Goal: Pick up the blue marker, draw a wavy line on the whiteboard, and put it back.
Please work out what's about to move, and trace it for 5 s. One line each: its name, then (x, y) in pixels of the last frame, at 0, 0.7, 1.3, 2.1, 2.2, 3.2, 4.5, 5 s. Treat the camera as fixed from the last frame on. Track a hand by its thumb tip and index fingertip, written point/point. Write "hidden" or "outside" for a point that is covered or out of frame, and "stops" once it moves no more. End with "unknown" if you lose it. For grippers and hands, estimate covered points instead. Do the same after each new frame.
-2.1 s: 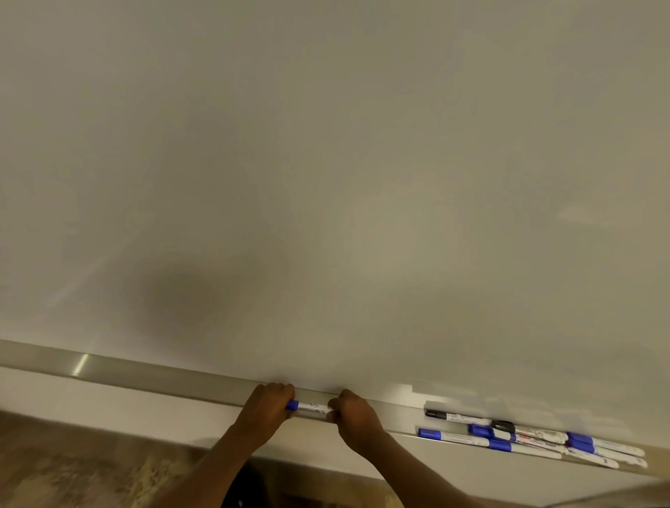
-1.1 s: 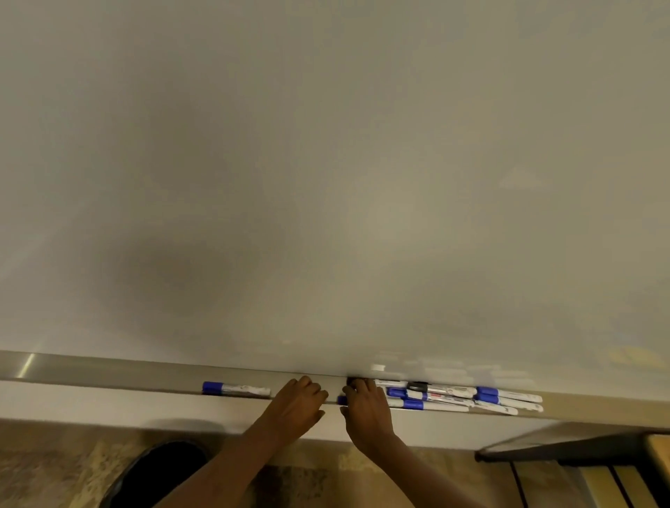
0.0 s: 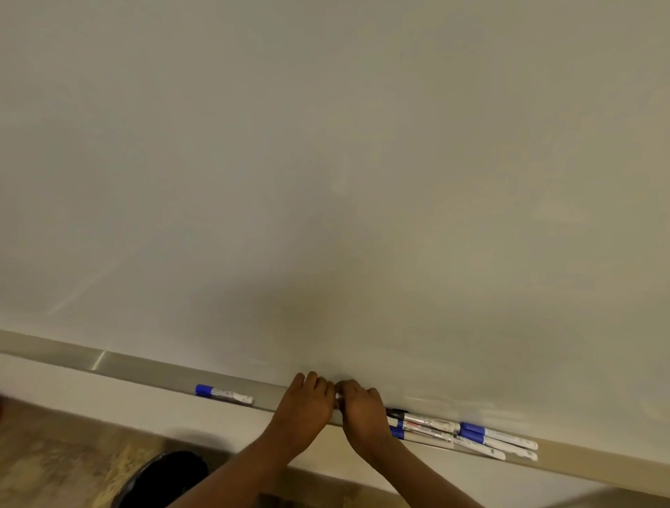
white marker with blue cap: (339, 398) (402, 227) (555, 31) outside outside outside outside (667, 83)
left hand: (304, 439)/(314, 409) (392, 215)/(381, 210) outside outside outside outside outside outside
right hand: (341, 431)/(334, 406) (400, 236)/(424, 201) outside outside outside outside outside outside

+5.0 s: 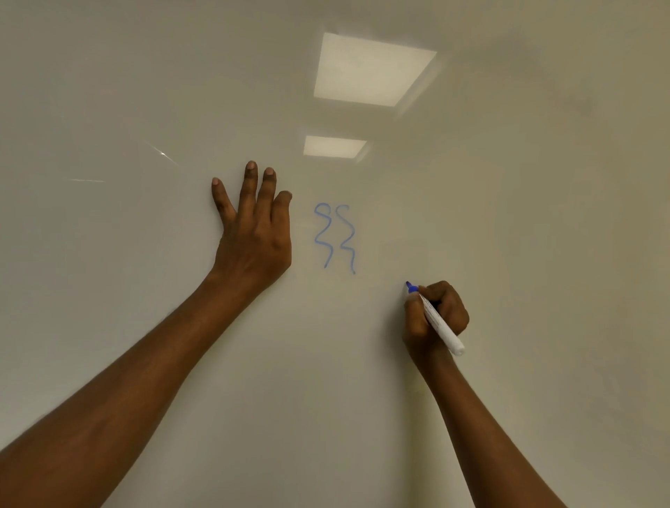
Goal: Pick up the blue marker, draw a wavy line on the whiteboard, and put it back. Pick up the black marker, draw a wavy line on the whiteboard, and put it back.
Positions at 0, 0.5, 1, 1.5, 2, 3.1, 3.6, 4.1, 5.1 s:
white marker with blue cap: (435, 318) (424, 324) (337, 379) (283, 451) outside outside outside outside hidden
left hand: (263, 221)/(276, 200) (275, 301)/(296, 267) (279, 374)/(288, 325) (242, 441)/(247, 409) outside outside outside outside outside
right hand: (418, 293)/(419, 304) (378, 308)/(381, 317) (289, 384)/(284, 381) (233, 462)/(234, 450) outside outside outside outside outside

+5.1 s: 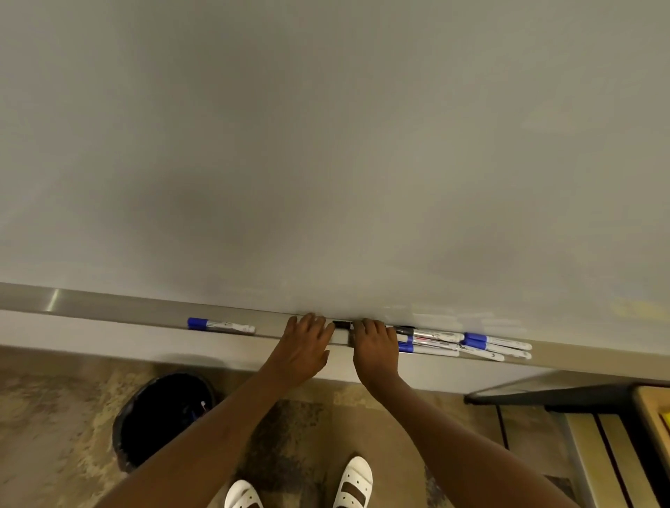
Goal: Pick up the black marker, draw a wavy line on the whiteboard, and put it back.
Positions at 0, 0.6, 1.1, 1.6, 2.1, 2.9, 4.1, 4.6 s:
black marker with black label: (348, 326) (334, 331) (323, 314) (330, 224) outside hidden hidden hidden
left hand: (319, 361)/(322, 332) (310, 350)/(317, 327) (306, 341)/(308, 317) (323, 218)/(293, 206) outside unknown
right hand: (359, 360)/(361, 336) (357, 362)/(354, 345) (333, 337)/(330, 325) (340, 220)/(370, 195) outside unknown

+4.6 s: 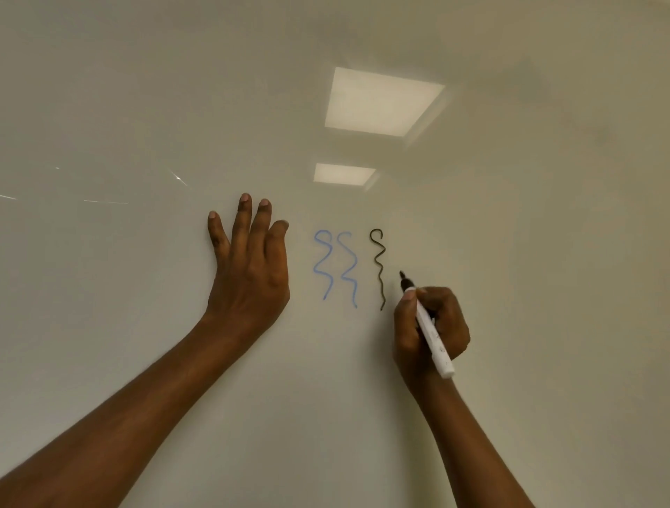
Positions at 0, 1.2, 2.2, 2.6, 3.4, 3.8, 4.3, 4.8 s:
black marker with black label: (427, 326) (433, 381) (309, 424) (249, 475) outside outside outside outside
left hand: (253, 255)/(272, 222) (256, 248)/(274, 221) (212, 385)/(236, 347) (201, 444)/(198, 401) outside outside outside outside
right hand: (414, 290)/(410, 304) (422, 343)/(417, 357) (268, 408)/(270, 419) (195, 477)/(193, 480) outside outside outside outside

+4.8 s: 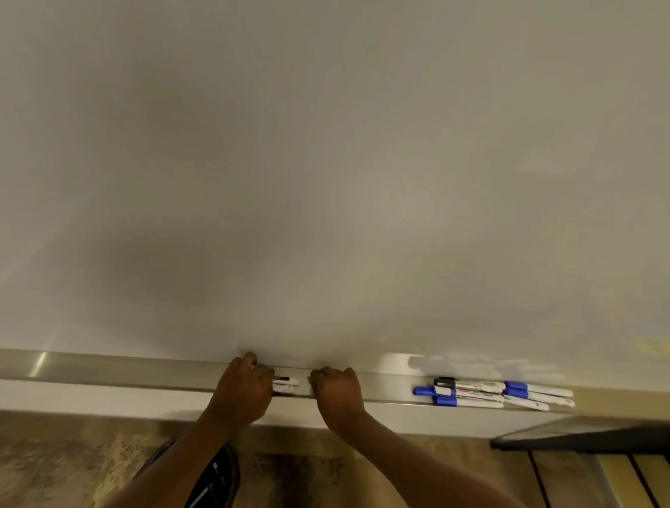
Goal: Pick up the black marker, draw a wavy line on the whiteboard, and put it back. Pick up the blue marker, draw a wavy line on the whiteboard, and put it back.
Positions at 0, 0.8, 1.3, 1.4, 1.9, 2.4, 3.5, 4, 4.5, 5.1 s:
blue marker with red logo: (468, 394) (468, 394) (468, 394) (468, 393) (487, 382) (591, 327) hidden outside outside outside
left hand: (267, 385)/(261, 382) (420, 403)/(406, 402) (427, 428)/(426, 405) (428, 428)/(428, 405) (451, 421)/(456, 373) (553, 319)/(527, 316) unknown
right hand: (321, 412)/(317, 397) (460, 423)/(464, 408) (480, 424)/(482, 405) (479, 427)/(483, 404) (498, 377)/(488, 380) (568, 323)/(573, 306) unknown

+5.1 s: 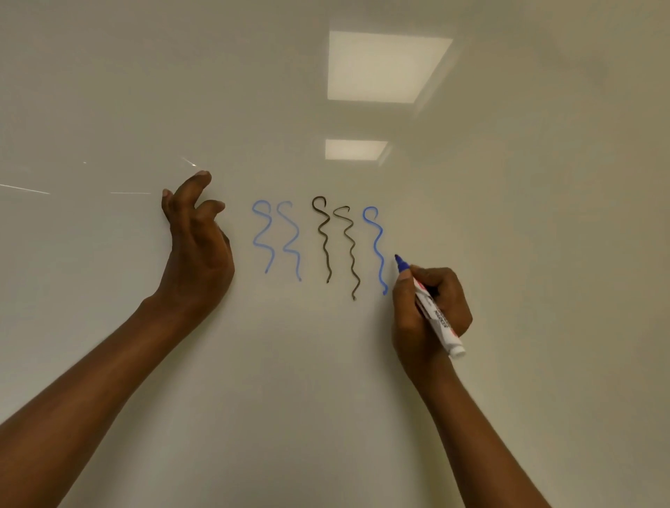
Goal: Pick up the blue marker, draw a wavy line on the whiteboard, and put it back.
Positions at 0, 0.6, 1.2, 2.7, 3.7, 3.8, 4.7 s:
blue marker with red logo: (430, 307) (433, 298) (446, 365) outside outside outside outside
left hand: (201, 225)/(219, 205) (199, 231)/(219, 210) (193, 237)/(207, 214) outside outside outside outside
right hand: (411, 273)/(410, 280) (416, 266)/(412, 268) (422, 331)/(419, 341) outside outside outside outside

